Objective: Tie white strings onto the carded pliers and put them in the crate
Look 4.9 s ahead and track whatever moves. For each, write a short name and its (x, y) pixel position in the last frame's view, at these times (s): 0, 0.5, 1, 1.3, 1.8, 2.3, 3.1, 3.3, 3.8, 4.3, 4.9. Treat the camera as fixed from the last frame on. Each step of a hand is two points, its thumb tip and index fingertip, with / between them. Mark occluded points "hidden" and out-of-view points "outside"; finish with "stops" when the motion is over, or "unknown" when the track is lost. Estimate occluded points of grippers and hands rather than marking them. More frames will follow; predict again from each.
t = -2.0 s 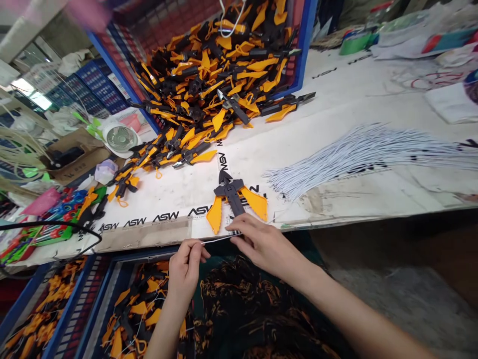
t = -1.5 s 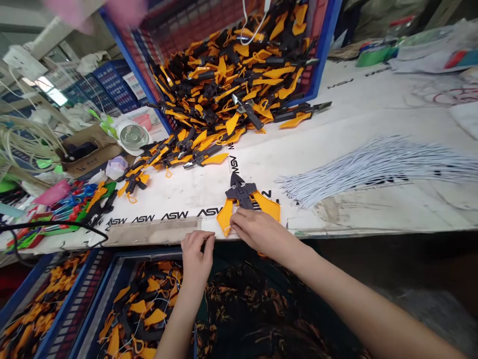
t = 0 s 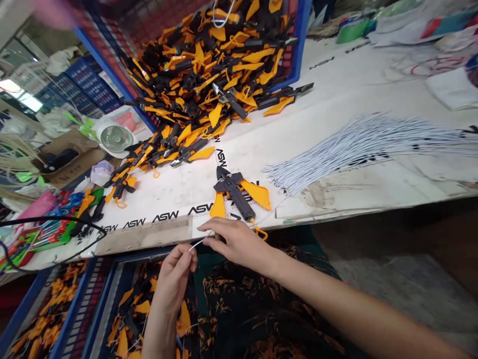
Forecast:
white string: (198, 243) (208, 237) (211, 238) (210, 241) (215, 240) (216, 242) (208, 241) (209, 241) (207, 249) (212, 246) (269, 225)
left hand: (189, 251)/(191, 257) (206, 239)/(209, 236) (208, 240)/(209, 243) (208, 238)/(208, 248) (212, 242)/(212, 244) (213, 243)/(215, 249) (203, 240)/(205, 243) (207, 243)/(209, 235) (197, 253)/(200, 258) (199, 248)/(197, 252) (259, 220)/(261, 215)
right hand: (206, 239)/(199, 233) (206, 240)/(210, 242) (211, 238)/(215, 243) (216, 240)/(211, 246) (216, 244)/(218, 246) (218, 242)/(222, 247) (211, 240)/(216, 246) (212, 239)/(215, 245) (217, 243)/(219, 248) (235, 240)/(225, 234) (285, 216)/(280, 220)

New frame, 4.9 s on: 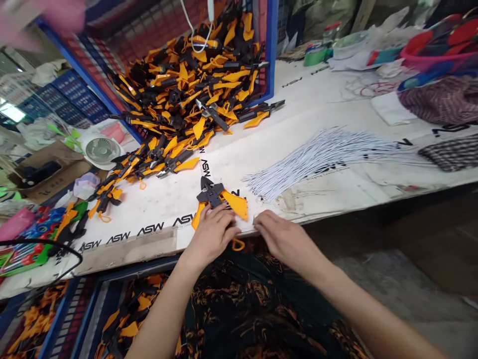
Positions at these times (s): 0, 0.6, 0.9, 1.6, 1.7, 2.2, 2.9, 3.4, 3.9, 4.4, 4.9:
black plier-like toy with orange wings: (215, 200) (207, 202) (207, 199) (207, 200) (207, 200) (206, 200) (206, 201) (205, 199) (206, 201) (205, 205) (205, 208)
white string: (247, 233) (216, 234) (214, 236) (211, 245) (211, 245) (232, 215) (237, 218) (238, 212) (256, 207) (226, 237) (220, 250)
left hand: (239, 229)/(241, 223) (226, 220)/(227, 218) (219, 212)/(222, 216) (225, 213)/(226, 217) (226, 213)/(226, 218) (230, 213)/(230, 216) (233, 211)/(232, 217) (233, 209)/(234, 215) (226, 210)/(231, 212) (225, 239)/(226, 225) (213, 249)/(218, 261)
right hand: (261, 223)/(257, 228) (215, 255)/(210, 256) (234, 253)/(221, 245) (252, 234)/(242, 232) (252, 235)/(242, 233) (251, 223)/(243, 223) (248, 225)/(240, 226) (245, 212)/(242, 214) (279, 192)/(279, 199) (231, 236)/(229, 226) (227, 249)/(227, 249)

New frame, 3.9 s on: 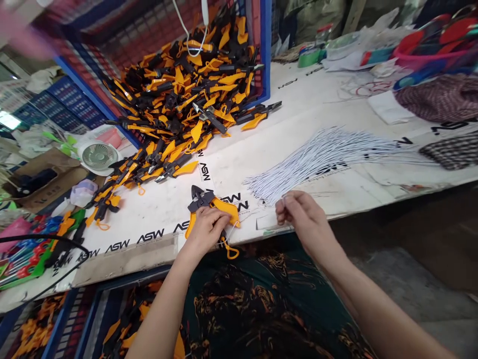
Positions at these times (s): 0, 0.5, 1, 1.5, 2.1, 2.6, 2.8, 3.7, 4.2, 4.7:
white string: (259, 213) (229, 245) (224, 260) (228, 261) (224, 254) (225, 255) (224, 253) (227, 253) (223, 259) (225, 258)
left hand: (228, 217)/(233, 219) (228, 248)/(228, 233) (216, 260)/(222, 272) (225, 268)/(229, 263) (217, 250)/(223, 259) (219, 254)/(223, 256) (220, 255)/(224, 256) (223, 258)/(230, 256) (220, 258)/(222, 263) (224, 263)/(227, 262)
right hand: (281, 198)/(282, 204) (234, 245)/(232, 234) (231, 259)/(231, 259) (227, 265)/(228, 269) (227, 252)/(224, 258) (221, 255)/(229, 261) (224, 252)/(230, 257) (225, 255)/(229, 259) (225, 257)/(232, 264) (225, 258)/(231, 266)

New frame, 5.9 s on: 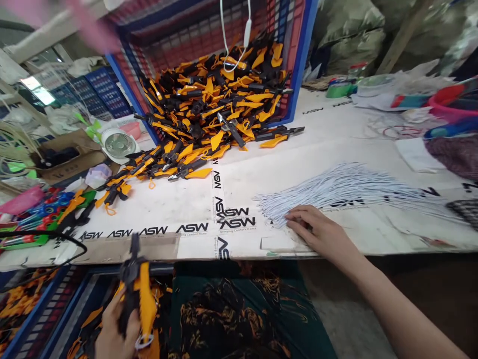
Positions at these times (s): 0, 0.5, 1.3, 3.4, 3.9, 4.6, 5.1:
black plier-like toy with orange wings: hidden hidden (135, 159) (133, 169) (142, 179) hidden hidden
left hand: (133, 307)/(124, 291) (146, 264)/(144, 247) (144, 154)/(142, 156) (137, 172)/(131, 173) (158, 184)/(152, 178) (170, 226)/(169, 207) (166, 220)/(172, 209)

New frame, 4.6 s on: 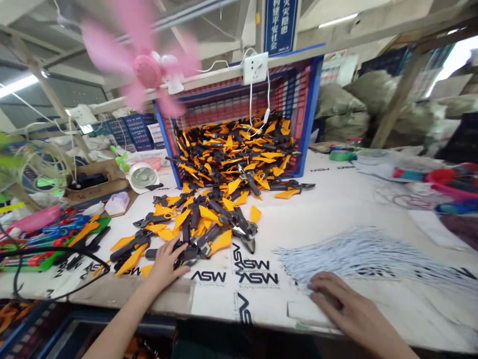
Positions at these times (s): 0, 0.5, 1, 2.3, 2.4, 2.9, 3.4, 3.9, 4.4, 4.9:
black plier-like toy with orange wings: hidden hidden (238, 222) (237, 303) (242, 288) (243, 282) (246, 294) (244, 293) (245, 290) (245, 289)
white string: hidden hidden hidden (375, 283) (333, 286) (313, 316) (301, 345) (292, 344) (294, 341) (293, 345)
left hand: (186, 269)/(188, 246) (187, 261)/(194, 249) (254, 253)/(267, 247) (232, 254)/(231, 253) (238, 254)/(238, 253) (245, 250)/(244, 250) (236, 329)/(244, 328) outside outside/(252, 357) (254, 352)/outside
right hand: (313, 294)/(311, 290) (320, 293)/(320, 299) (320, 286)/(312, 287) (379, 280)/(380, 274) (339, 287)/(339, 283) (316, 322)/(314, 320) outside outside (265, 356)/outside outside/(258, 355)

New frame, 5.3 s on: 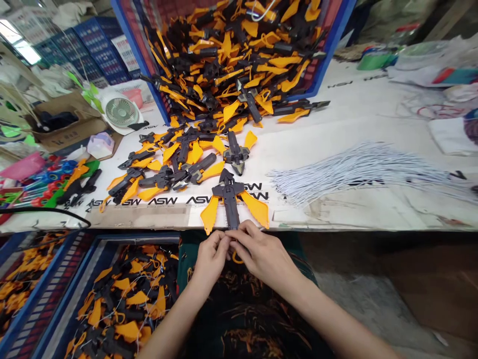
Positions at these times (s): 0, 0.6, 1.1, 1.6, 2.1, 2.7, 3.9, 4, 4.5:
white string: (267, 230) (262, 233) (270, 231) (267, 233) (267, 236) (247, 234) (262, 236) stops
left hand: (229, 236)/(231, 246) (191, 238)/(199, 243) (205, 233)/(206, 231) (206, 233)/(206, 232) (200, 230)/(205, 240) (183, 250)/(186, 252) (201, 243)/(208, 241) (203, 245)/(208, 244) (207, 234)/(204, 244)
right hand: (235, 241)/(226, 234) (208, 238)/(203, 243) (216, 224)/(217, 229) (212, 225)/(214, 231) (209, 233)/(204, 226) (192, 243)/(182, 237) (205, 238)/(208, 241) (203, 237)/(207, 242) (213, 235)/(208, 242)

